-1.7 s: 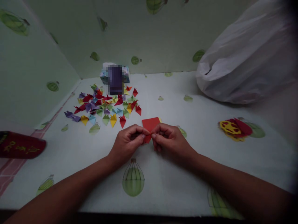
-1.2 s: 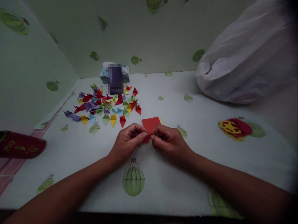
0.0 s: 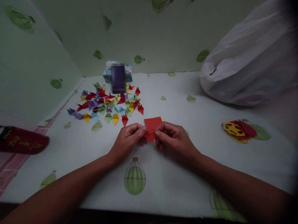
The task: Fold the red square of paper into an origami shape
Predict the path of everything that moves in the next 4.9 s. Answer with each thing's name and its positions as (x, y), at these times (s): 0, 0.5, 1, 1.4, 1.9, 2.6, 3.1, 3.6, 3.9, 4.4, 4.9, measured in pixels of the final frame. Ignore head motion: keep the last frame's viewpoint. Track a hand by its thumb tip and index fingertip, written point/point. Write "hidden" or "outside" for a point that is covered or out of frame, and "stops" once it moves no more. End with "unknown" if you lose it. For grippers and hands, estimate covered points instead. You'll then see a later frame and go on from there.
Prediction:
left hand: (148, 128)/(148, 136) (150, 136)/(150, 138) (147, 130)/(150, 129) (151, 136)/(152, 136) (152, 134)/(148, 134) (150, 135)/(146, 135) (149, 134)/(144, 135) (150, 132)/(145, 127) (150, 134)/(148, 126) (154, 135)/(148, 137) (154, 137)/(148, 138)
right hand: (154, 133)/(159, 139) (153, 136)/(153, 140) (154, 131)/(159, 137) (154, 131)/(158, 136) (152, 135)/(158, 138) (150, 136)/(156, 141) (148, 138)/(155, 142) (151, 136)/(158, 141) (150, 136)/(158, 143) (154, 129)/(158, 137) (153, 134)/(156, 137)

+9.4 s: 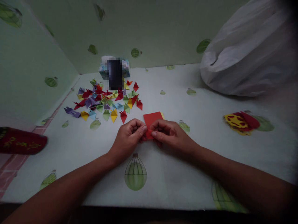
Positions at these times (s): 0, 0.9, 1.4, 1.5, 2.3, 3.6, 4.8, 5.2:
left hand: (149, 127)/(146, 132) (150, 127)/(149, 132) (151, 129)/(149, 134) (151, 129)/(148, 134) (151, 130)/(150, 133) (151, 131)/(148, 129) (147, 136)/(148, 138) (149, 133)/(150, 131)
right hand: (151, 133)/(154, 137) (152, 129)/(158, 134) (151, 129)/(158, 136) (151, 129)/(158, 136) (151, 129)/(157, 136) (151, 131)/(156, 136) (153, 129)/(153, 134) (154, 126)/(157, 134)

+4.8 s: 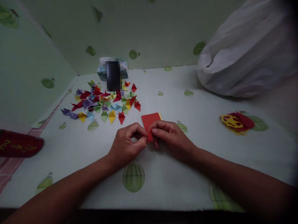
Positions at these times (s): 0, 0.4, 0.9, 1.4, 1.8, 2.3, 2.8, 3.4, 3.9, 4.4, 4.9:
folded red origami paper: (150, 136) (150, 134) (150, 134) (146, 132) (146, 130) (147, 131) (148, 132) (148, 133) stops
left hand: (145, 137)/(146, 139) (147, 134)/(147, 132) (150, 132)/(149, 137) (148, 128)/(145, 134) (147, 128)/(144, 133) (147, 129)/(144, 130) (147, 130)/(144, 130) (147, 131)/(143, 132) (145, 132)/(145, 131) (144, 131)/(145, 131) (149, 134)/(147, 132)

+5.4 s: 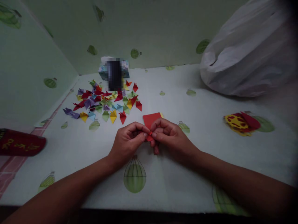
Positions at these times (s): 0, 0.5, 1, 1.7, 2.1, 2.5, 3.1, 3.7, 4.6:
left hand: (149, 133)/(149, 133) (152, 134)/(150, 133) (152, 134)/(151, 132) (150, 133)/(150, 134) (149, 130)/(147, 127) (146, 126)/(146, 132) (148, 128)/(146, 134) (151, 132)/(149, 135) (152, 133)/(147, 129)
right hand: (149, 134)/(153, 132) (150, 133)/(153, 132) (152, 133)/(154, 129) (151, 135)/(153, 132) (148, 134)/(153, 138) (151, 130)/(156, 134) (149, 134)/(156, 141) (150, 131)/(156, 137) (150, 129)/(155, 133)

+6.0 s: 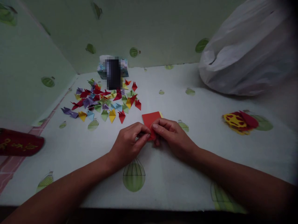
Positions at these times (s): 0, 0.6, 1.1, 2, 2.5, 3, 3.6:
folded red origami paper: (152, 134) (151, 133) (151, 135) (149, 127) stops
left hand: (147, 134)/(149, 136) (148, 128)/(147, 131) (151, 132)/(150, 138) (151, 131)/(148, 125) (148, 130)/(144, 123) (149, 130)/(145, 128) (149, 131)/(146, 127)
right hand: (151, 125)/(154, 135) (152, 125)/(156, 134) (151, 128)/(155, 136) (151, 124)/(156, 129) (149, 127)/(155, 134) stops

